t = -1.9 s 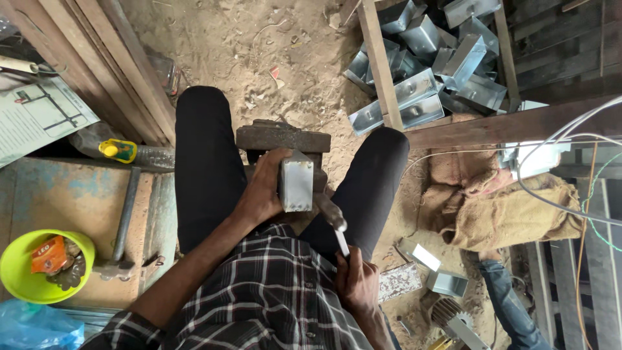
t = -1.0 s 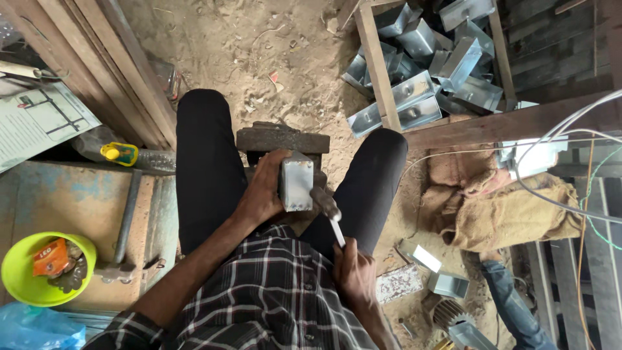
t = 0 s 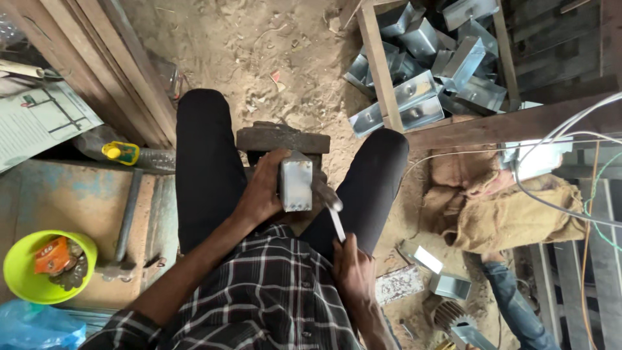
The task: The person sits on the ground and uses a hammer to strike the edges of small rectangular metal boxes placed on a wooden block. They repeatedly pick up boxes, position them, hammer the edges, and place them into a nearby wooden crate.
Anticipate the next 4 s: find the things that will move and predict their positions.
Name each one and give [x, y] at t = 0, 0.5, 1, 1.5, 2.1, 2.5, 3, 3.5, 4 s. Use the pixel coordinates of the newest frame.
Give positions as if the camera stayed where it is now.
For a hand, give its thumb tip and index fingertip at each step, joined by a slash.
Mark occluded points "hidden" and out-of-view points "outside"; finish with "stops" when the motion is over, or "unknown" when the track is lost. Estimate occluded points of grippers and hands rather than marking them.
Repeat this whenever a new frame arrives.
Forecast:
rectangular galvanized metal box: [296, 183] [296, 182] [297, 182] [297, 182] [298, 183] [297, 175] [258, 181] [253, 175] [287, 188]
ball-peen hammer with metal handle: [335, 217] [364, 231] [349, 243] [340, 240] [351, 202] [350, 192] [361, 188] [314, 188] [309, 172]
left hand: [297, 198]/[287, 153] [299, 197]/[288, 152] [300, 198]/[289, 152] [300, 200]/[288, 152] [298, 195]/[287, 151] [299, 201]/[286, 146] [225, 174]/[257, 180] [244, 148]/[261, 173] [276, 165]/[261, 133]
right hand: [337, 242]/[342, 243] [361, 257]/[361, 251] [355, 260]/[357, 254] [352, 255]/[353, 256] [356, 230]/[358, 232] [352, 220]/[350, 224] [359, 214]/[353, 217] [335, 206]/[346, 206] [323, 179]/[322, 169]

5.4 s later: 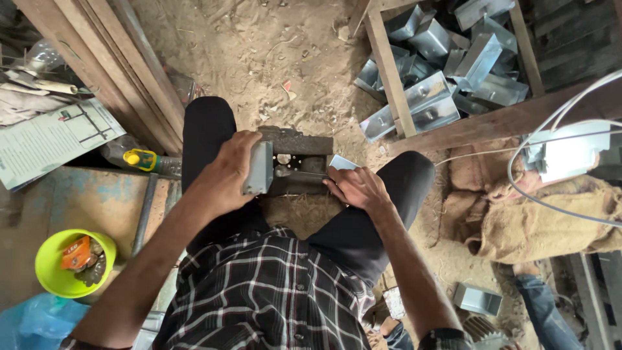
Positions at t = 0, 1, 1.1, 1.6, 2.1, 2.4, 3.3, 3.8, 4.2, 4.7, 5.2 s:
rectangular galvanized metal box: [259, 168] [260, 171] [261, 170] [261, 169] [263, 169] [264, 168] [275, 173] [278, 174] [252, 165] [229, 161] [264, 183]
ball-peen hammer with metal handle: [305, 174] [291, 174] [290, 175] [296, 170] [291, 163] [292, 165] [303, 167] [308, 165] [348, 162] [392, 164] [343, 150]
left hand: [256, 197]/[263, 135] [249, 191]/[260, 138] [248, 190]/[260, 137] [252, 192]/[261, 139] [254, 189]/[262, 137] [252, 186]/[263, 138] [255, 178]/[273, 140] [260, 179]/[275, 140] [248, 192]/[240, 132] [194, 200]/[188, 119] [237, 215]/[230, 145]
right hand: [325, 182]/[334, 173] [314, 182]/[321, 171] [315, 181]/[322, 171] [316, 177]/[324, 169] [314, 172]/[320, 164] [315, 174]/[320, 163] [322, 171]/[328, 164] [331, 173]/[333, 164] [361, 178]/[367, 178] [387, 190]/[373, 200] [320, 192]/[332, 191]

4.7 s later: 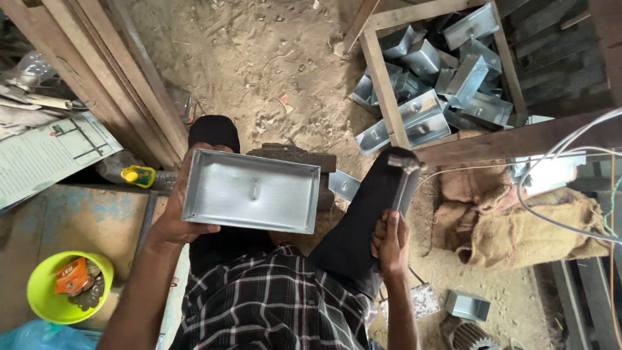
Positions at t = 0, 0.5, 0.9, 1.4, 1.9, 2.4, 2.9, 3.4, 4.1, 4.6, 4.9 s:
rectangular galvanized metal box: [253, 192] [283, 210] [306, 207] [307, 201] [301, 194] [301, 192] [302, 192] [307, 193] [287, 165] [298, 172] [300, 171]
ball-peen hammer with metal handle: [400, 187] [359, 177] [375, 173] [339, 193] [335, 216] [313, 226] [315, 239] [352, 201] [378, 206] [342, 186] [332, 175]
left hand: [220, 232]/[211, 149] [258, 243]/[249, 173] [296, 229]/[291, 172] [303, 229]/[300, 171] [293, 219]/[296, 163] [293, 219]/[295, 163] [294, 219]/[297, 163] [295, 220]/[297, 162] [303, 178]/[269, 155] [303, 192]/[276, 158] [306, 194]/[276, 158]
right hand: [396, 212]/[382, 222] [339, 219]/[347, 216] [325, 214]/[353, 208] [347, 224]/[340, 233] [346, 241]/[348, 242] [329, 249]/[336, 248] [334, 266]/[340, 264] [353, 230]/[347, 238] [376, 233]/[366, 240] [352, 217]/[355, 215] [341, 202]/[343, 199]

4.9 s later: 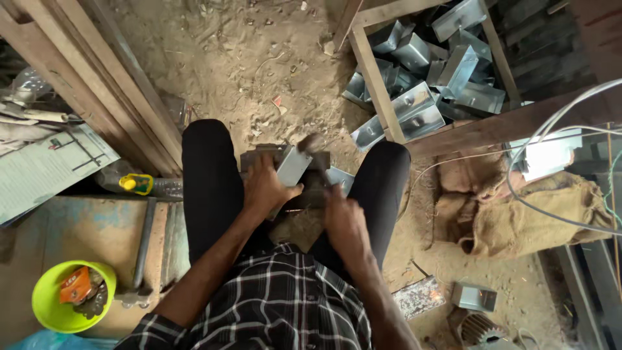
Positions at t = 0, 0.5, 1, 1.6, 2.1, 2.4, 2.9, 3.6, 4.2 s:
rectangular galvanized metal box: [293, 168] [291, 170] [294, 169] [295, 168] [295, 168] [295, 169] [295, 168] [270, 177] [266, 173]
ball-peen hammer with metal handle: [322, 169] [324, 179] [333, 190] [338, 182] stops
left hand: [299, 191]/[268, 157] [302, 190]/[273, 159] [301, 188]/[272, 159] [304, 185]/[278, 162] [305, 186]/[278, 164] [306, 186]/[278, 163] [306, 186]/[275, 156] [259, 158]/[269, 159] [229, 155]/[268, 148]
right hand: [333, 195]/[335, 192] [332, 208]/[338, 213] [341, 215]/[346, 214] [343, 204]/[345, 215] [342, 206]/[344, 215] [342, 205]/[346, 211] [340, 211]/[351, 202] [344, 206]/[346, 211] [341, 210]/[349, 203]

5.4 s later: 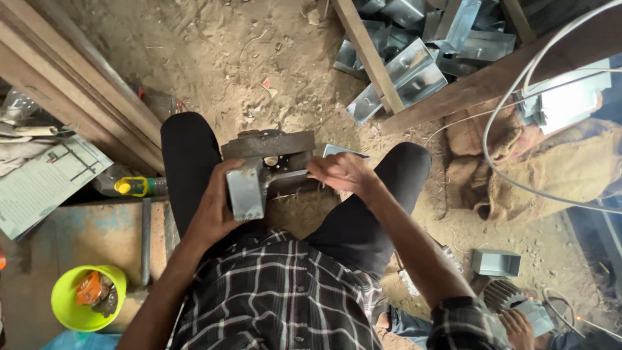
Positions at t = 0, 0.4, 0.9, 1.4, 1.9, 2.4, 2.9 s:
rectangular galvanized metal box: [248, 191] [252, 182] [252, 179] [251, 180] [250, 169] [248, 158] [244, 150]
ball-peen hammer with metal handle: [286, 175] [281, 171] [284, 167] [281, 160] [280, 160] [282, 154] [280, 154]
left hand: [258, 218]/[242, 164] [260, 209]/[245, 157] [259, 207]/[245, 152] [260, 205]/[242, 152] [260, 194]/[242, 142] [259, 185]/[240, 131] [254, 177]/[233, 121]
right hand: [311, 175]/[318, 167] [306, 172]/[309, 161] [307, 169]/[313, 162] [304, 166]/[310, 159] [302, 164]/[306, 155] stops

